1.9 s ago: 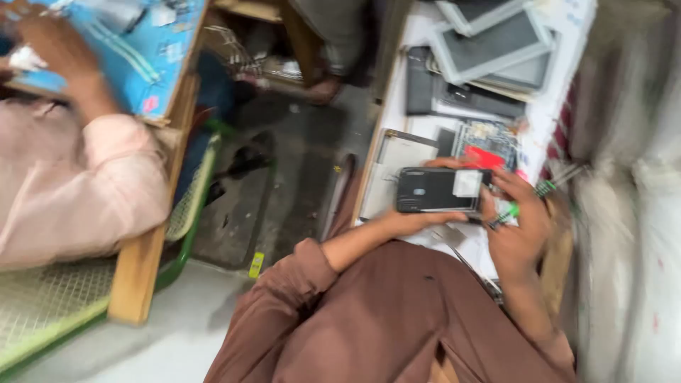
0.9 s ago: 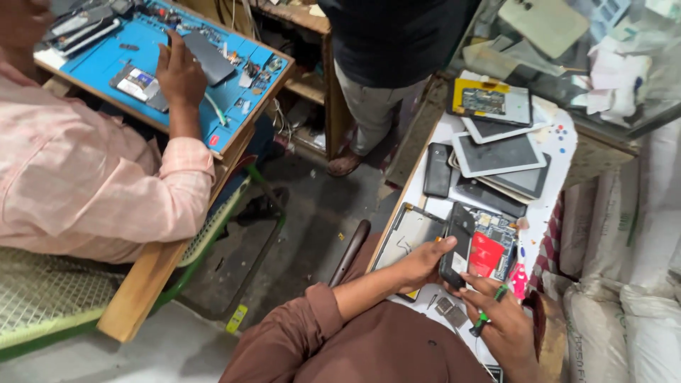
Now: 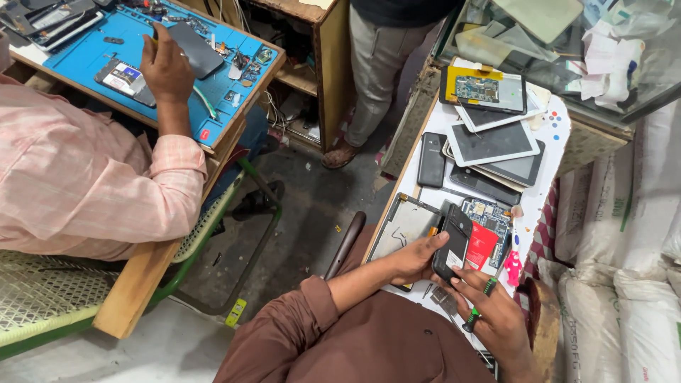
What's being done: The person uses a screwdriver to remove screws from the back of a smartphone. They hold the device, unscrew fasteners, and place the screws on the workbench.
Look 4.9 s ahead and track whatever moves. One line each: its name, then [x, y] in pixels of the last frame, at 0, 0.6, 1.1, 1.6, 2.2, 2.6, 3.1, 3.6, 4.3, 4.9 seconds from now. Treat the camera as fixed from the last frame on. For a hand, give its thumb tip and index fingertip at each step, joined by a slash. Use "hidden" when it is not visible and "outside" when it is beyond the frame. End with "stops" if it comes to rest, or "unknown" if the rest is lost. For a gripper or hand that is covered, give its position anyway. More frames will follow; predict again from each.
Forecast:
black smartphone with white label: [452, 245] [451, 243] [452, 245] [452, 245] [455, 241] [455, 241] [456, 243] [451, 236] [456, 235] [461, 233]
left hand: [445, 231]/[466, 253] [444, 233]/[463, 262] [438, 246]/[462, 261] [444, 263]/[469, 246] [445, 257]/[465, 241] [448, 257]/[466, 242] [457, 269]/[466, 238] [455, 259]/[465, 242] [458, 265]/[467, 242] [455, 260]/[462, 241]
right hand: [456, 298]/[456, 278] [454, 298]/[449, 280] [457, 298]/[453, 283] [447, 295]/[455, 285] [451, 294]/[454, 282] [448, 293]/[453, 282] [457, 288]/[456, 274] [448, 291]/[447, 278] [453, 289]/[453, 275] [452, 284]/[459, 275]

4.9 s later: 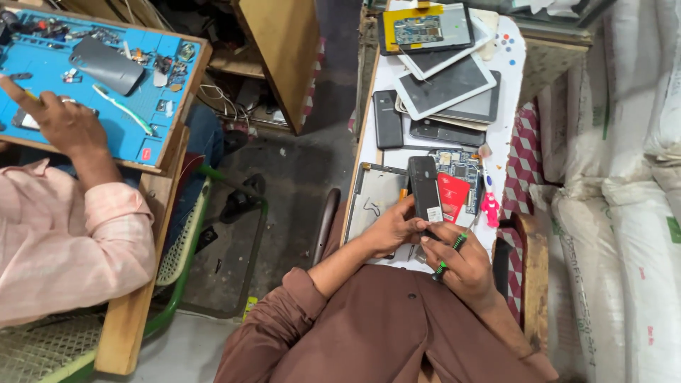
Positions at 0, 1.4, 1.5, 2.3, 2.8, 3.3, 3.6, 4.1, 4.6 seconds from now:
black smartphone with white label: [425, 194] [430, 170] [431, 171] [430, 171] [428, 168] [430, 173] [428, 177] [427, 177] [431, 173]
green and black screwdriver: [452, 251] [465, 223] [465, 224] [466, 224] [463, 224] [461, 232] [460, 235] [455, 239] [464, 229]
left hand: [427, 221]/[433, 200] [424, 198]/[435, 176] [426, 202]/[435, 176] [433, 208]/[430, 165] [434, 204]/[428, 163] [436, 210]/[437, 178] [434, 212]/[431, 177] [432, 212]/[436, 182] [434, 206]/[439, 177]
right hand: [425, 247]/[427, 237] [433, 222]/[439, 214] [433, 223]/[440, 214] [433, 223]/[442, 209] [433, 221]/[444, 203] [435, 225]/[445, 208] [434, 228]/[441, 212] [431, 231]/[436, 215] [435, 226]/[445, 208]

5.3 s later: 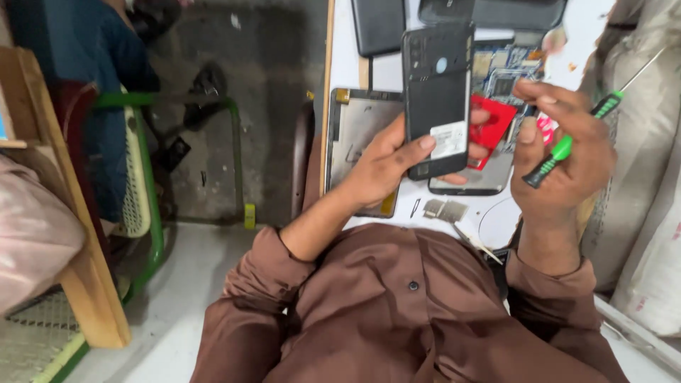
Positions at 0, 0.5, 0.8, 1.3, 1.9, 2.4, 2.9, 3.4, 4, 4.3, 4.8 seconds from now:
black smartphone with white label: [437, 100] [440, 105] [436, 122] [433, 122] [434, 121] [447, 114] [444, 114] [442, 104] [438, 94] [438, 96] [444, 105]
green and black screwdriver: [582, 130] [528, 162] [521, 164] [521, 164] [525, 172] [490, 190] [486, 212] [488, 207] [485, 191] [489, 193] [496, 182]
left hand: [432, 140]/[460, 105] [426, 132]/[450, 105] [422, 128]/[448, 105] [420, 131]/[447, 103] [422, 129]/[447, 104] [429, 145]/[458, 117] [441, 157]/[461, 114] [437, 159]/[452, 94] [438, 166]/[435, 69] [437, 168]/[432, 68] [454, 185]/[433, 69]
right hand: [521, 122]/[544, 104] [470, 154]/[491, 141] [469, 152]/[487, 139] [471, 157]/[484, 146] [473, 158]/[489, 148] [420, 190]/[446, 174] [442, 197]/[448, 190] [443, 197]/[455, 186] [445, 179]/[457, 171] [443, 181]/[459, 171] [464, 168]/[463, 158]

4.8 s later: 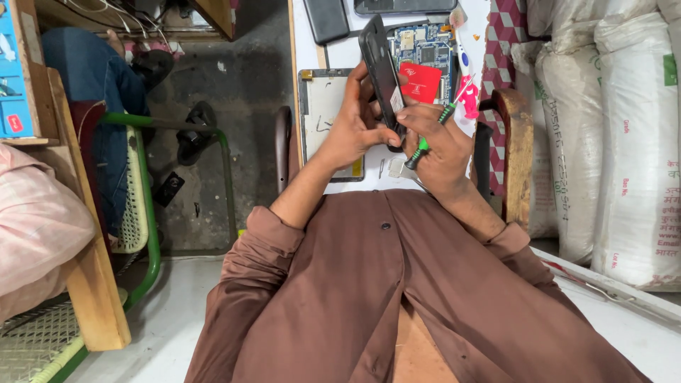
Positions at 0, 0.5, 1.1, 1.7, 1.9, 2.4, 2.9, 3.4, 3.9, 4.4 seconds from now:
black smartphone with white label: [383, 77] [378, 64] [382, 75] [376, 89] [367, 88] [366, 93] [369, 92] stops
green and black screwdriver: [433, 131] [429, 136] [429, 145] [418, 166] [413, 170] [409, 174] [409, 173] [412, 174] [410, 172] [413, 167]
left hand: [403, 141]/[372, 54] [375, 128]/[374, 56] [391, 128]/[381, 56] [394, 135]/[378, 72] [387, 133]/[373, 71] stops
right hand: [409, 126]/[403, 112] [393, 139]/[398, 119] [391, 141]/[398, 125] [385, 163]/[384, 154] [381, 164]/[379, 157] [381, 167]/[377, 158] [382, 163]/[377, 154] [385, 161]/[380, 154] stops

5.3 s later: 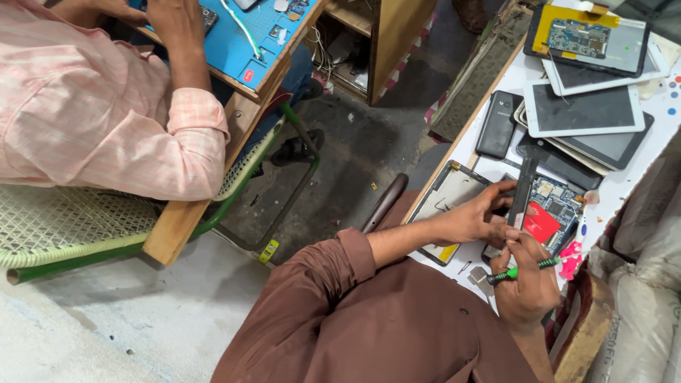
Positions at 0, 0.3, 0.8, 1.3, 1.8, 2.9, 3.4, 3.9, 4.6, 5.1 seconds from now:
black smartphone with white label: [522, 197] [523, 194] [526, 187] [520, 192] [516, 200] [510, 195] [518, 195] [517, 196] [509, 194] [512, 193]
green and black screwdriver: [530, 268] [532, 264] [543, 263] [557, 270] [564, 271] [574, 287] [558, 293] [552, 294] [541, 288] [549, 290]
left hand: [515, 233]/[518, 182] [512, 227]/[514, 177] [515, 230]/[526, 178] [516, 240]/[532, 175] [515, 245]/[527, 171] [501, 209]/[517, 192] [501, 194]/[525, 195] [501, 193]/[522, 197] [497, 190]/[517, 202] [496, 184]/[521, 204]
right hand: [509, 244]/[513, 237] [509, 240]/[516, 235] [516, 241]/[530, 234] [526, 248]/[542, 241] [530, 251]/[556, 243] [574, 273]/[561, 256] [549, 277]/[553, 263] [546, 277]/[552, 264] [534, 270]/[542, 253] [544, 268]/[543, 255]

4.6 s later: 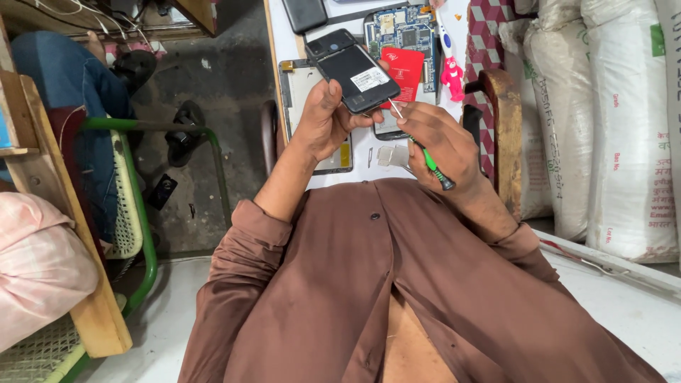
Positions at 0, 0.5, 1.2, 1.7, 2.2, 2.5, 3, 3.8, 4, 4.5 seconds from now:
green and black screwdriver: [426, 153] [431, 151] [413, 160] [401, 169] [398, 170] [402, 173] [509, 113] [406, 146] stops
left hand: [331, 80]/[371, 70] [325, 74]/[375, 70] [332, 82]/[371, 71] [334, 86]/[368, 53] [336, 81]/[370, 55] [341, 85]/[372, 56] [336, 84]/[373, 76] [357, 113]/[371, 79] [356, 114]/[373, 79] [363, 108]/[371, 77]
right hand: [412, 138]/[405, 119] [416, 132]/[405, 120] [396, 145]/[385, 135] [386, 152]/[377, 139] [384, 152]/[376, 140] [386, 152]/[379, 140] [473, 111]/[473, 92] [375, 152]/[374, 138] [376, 156]/[373, 140] [382, 151]/[373, 137]

